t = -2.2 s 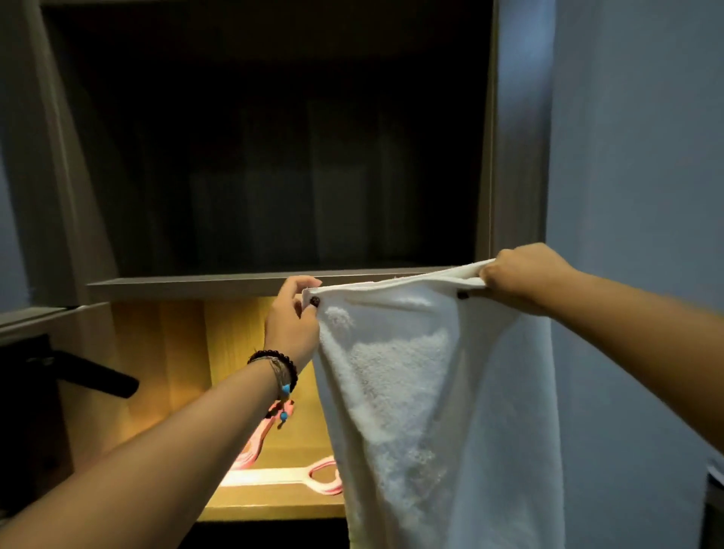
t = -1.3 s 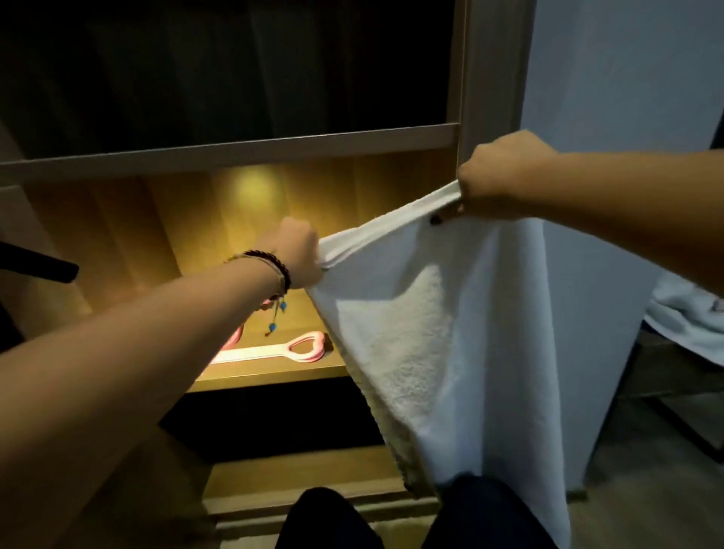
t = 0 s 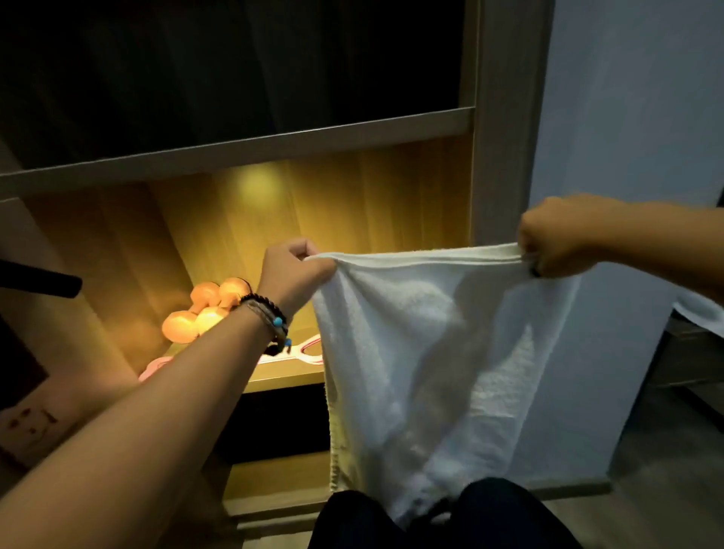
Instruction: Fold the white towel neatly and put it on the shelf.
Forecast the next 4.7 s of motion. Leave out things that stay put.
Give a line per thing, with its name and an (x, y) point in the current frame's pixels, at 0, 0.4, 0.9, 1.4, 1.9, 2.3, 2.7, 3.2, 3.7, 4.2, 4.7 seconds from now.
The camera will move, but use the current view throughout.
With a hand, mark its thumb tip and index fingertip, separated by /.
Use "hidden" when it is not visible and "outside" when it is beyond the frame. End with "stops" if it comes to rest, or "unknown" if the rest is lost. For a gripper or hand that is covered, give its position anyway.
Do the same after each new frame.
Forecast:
white towel: (430, 368) (432, 430) (427, 456) (428, 447) (409, 449) (410, 450) (417, 416) (439, 300) (461, 284) (432, 282) (427, 280)
left hand: (329, 268)/(321, 270) (384, 318)/(391, 308) (388, 400)/(361, 396) (390, 387)/(365, 385) (375, 386)/(358, 383) (376, 388)/(358, 386) (377, 370)/(353, 360) (382, 365)/(382, 368) (374, 378)/(374, 375) (351, 375)/(332, 392) (338, 413)/(335, 406)
right hand: (527, 269)/(541, 263) (401, 344)/(397, 325) (417, 381)/(408, 351) (393, 367)/(393, 342) (384, 383)/(373, 364) (381, 353)/(380, 356) (385, 307)/(387, 312) (397, 104)/(407, 98) (427, 34)/(448, 26) (369, 55)/(384, 47) (344, 61)/(374, 52)

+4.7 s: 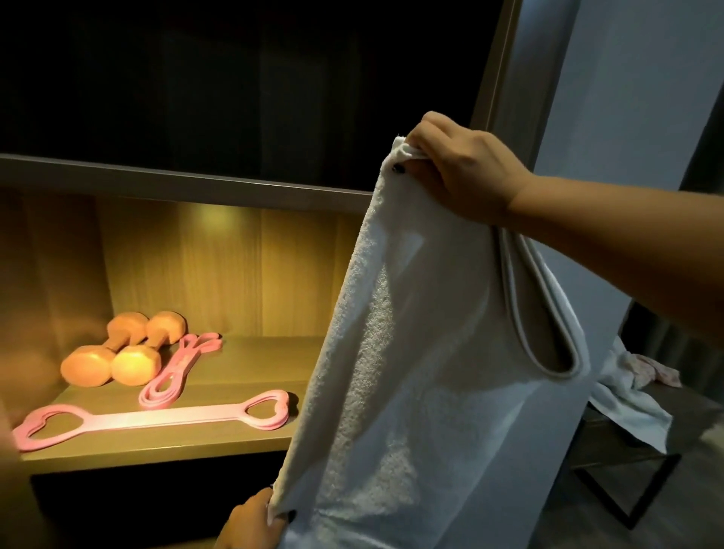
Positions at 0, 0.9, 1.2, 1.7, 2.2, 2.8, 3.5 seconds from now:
white towel: (421, 357) (378, 444) (359, 429) (365, 397) (395, 404) (582, 471) outside
left hand: (286, 492)/(281, 483) (371, 320)/(360, 304) (336, 310)/(323, 296) (259, 257)/(250, 261) (269, 214)/(255, 240) unknown
right hand: (403, 150)/(419, 145) (379, 310)/(390, 243) (455, 381)/(449, 347) (466, 222)/(458, 213) (499, 220)/(495, 211) unknown

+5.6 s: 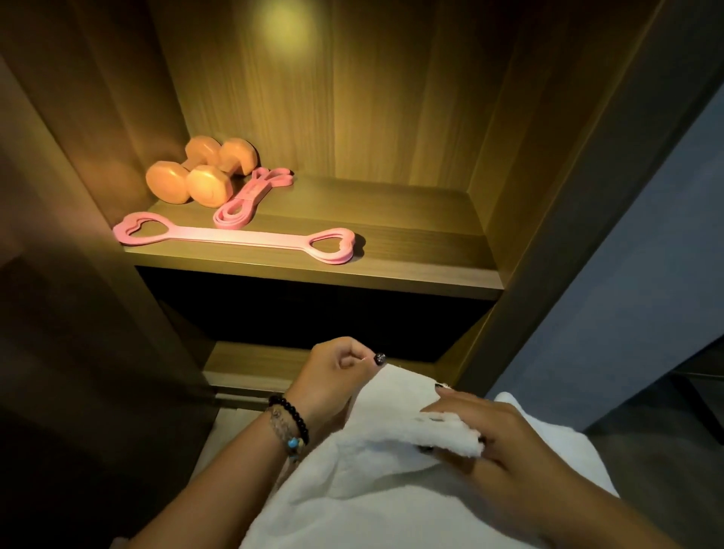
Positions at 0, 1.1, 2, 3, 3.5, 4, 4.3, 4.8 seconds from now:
white towel: (413, 475) (440, 513) (399, 515) (418, 536) outside (496, 500) (645, 480) (445, 356)
left hand: (375, 360)/(374, 367) (384, 425)/(348, 418) (340, 409)/(334, 414) (411, 420)/(414, 408) (361, 387)/(420, 415) (423, 332)/(430, 333) (565, 152)/(639, 213) (459, 161)/(461, 108)
right hand: (440, 439)/(411, 406) (428, 450)/(425, 411) (413, 450)/(393, 405) (430, 415)/(419, 389) (452, 474)/(439, 413) (580, 400)/(520, 349) (640, 230)/(616, 152) (539, 308)/(531, 249)

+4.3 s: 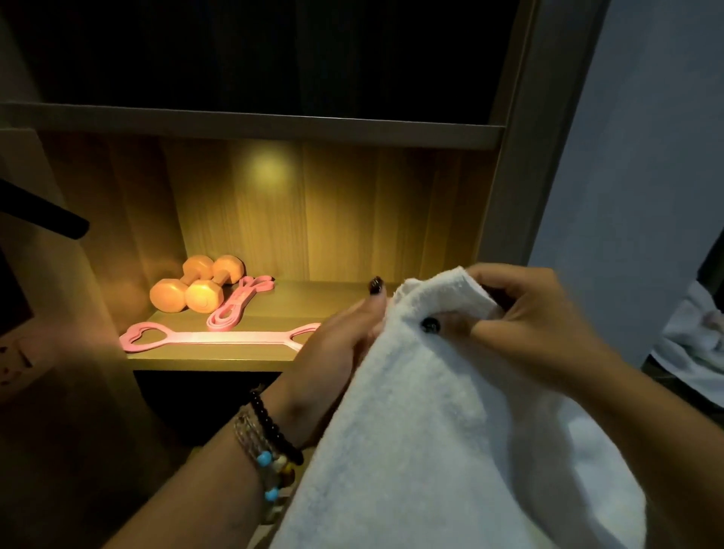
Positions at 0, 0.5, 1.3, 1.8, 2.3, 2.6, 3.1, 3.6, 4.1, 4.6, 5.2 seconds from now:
white towel: (452, 436) (385, 407) (398, 380) (347, 382) (392, 474) (393, 545) outside outside outside outside outside
left hand: (398, 298)/(436, 318) (376, 289)/(373, 263) (330, 300)/(324, 277) (311, 288)/(297, 264) (294, 489)/(305, 459) outside (316, 488)/(296, 525) (282, 532)/outside (282, 546)/outside (343, 441)/(330, 428) (337, 490)/(299, 459)
right hand: (434, 325)/(428, 292) (440, 369)/(435, 332) (472, 316)/(480, 305) (434, 353)/(443, 341) (494, 482)/(477, 426) outside outside/(400, 547) outside (379, 510)/(379, 461) (386, 482)/(375, 454) (425, 451)/(453, 441)

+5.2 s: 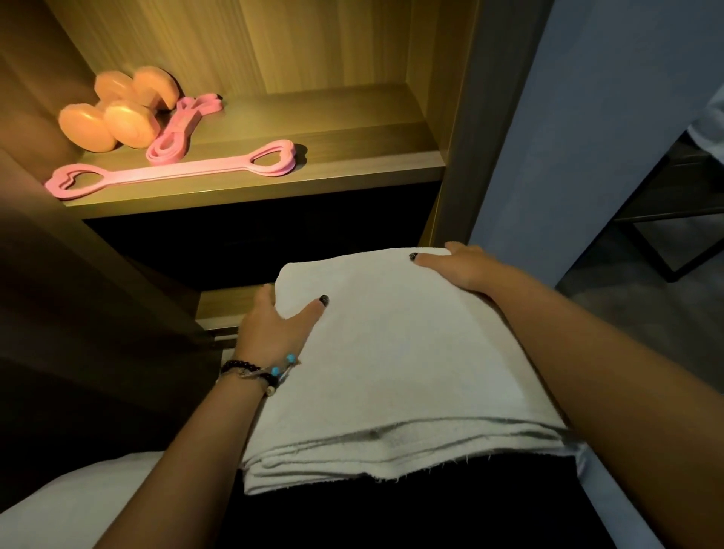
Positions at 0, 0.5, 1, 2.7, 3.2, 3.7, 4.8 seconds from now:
white towel: (402, 362) (398, 347) (403, 347) (268, 400) (278, 371) (361, 340) (338, 358)
left hand: (320, 297)/(278, 276) (326, 300)/(305, 272) (342, 246)/(319, 239) unknown
right hand: (412, 254)/(444, 246) (461, 260)/(459, 269) (503, 331)/(528, 310) (183, 387)/(170, 328) (221, 380)/(215, 318) (375, 246)/(351, 262) (348, 323)/(333, 315)

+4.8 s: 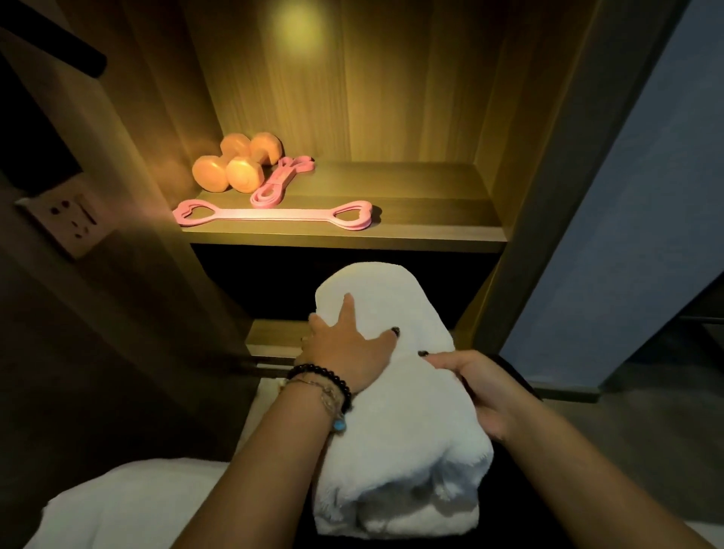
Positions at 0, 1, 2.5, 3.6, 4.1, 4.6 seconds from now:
white towel: (396, 402) (387, 394) (457, 182) (450, 162) (452, 157) (475, 149)
left hand: (395, 327)/(347, 290) (378, 364)/(350, 319) (444, 177)/(423, 157) (437, 186)/(427, 157) (431, 194)/(421, 171) (459, 197)/(445, 140)
right hand: (412, 370)/(396, 361) (403, 346)/(419, 316) (442, 213)/(445, 173) (439, 217)/(451, 163) (440, 219)/(458, 160) (488, 223)/(507, 157)

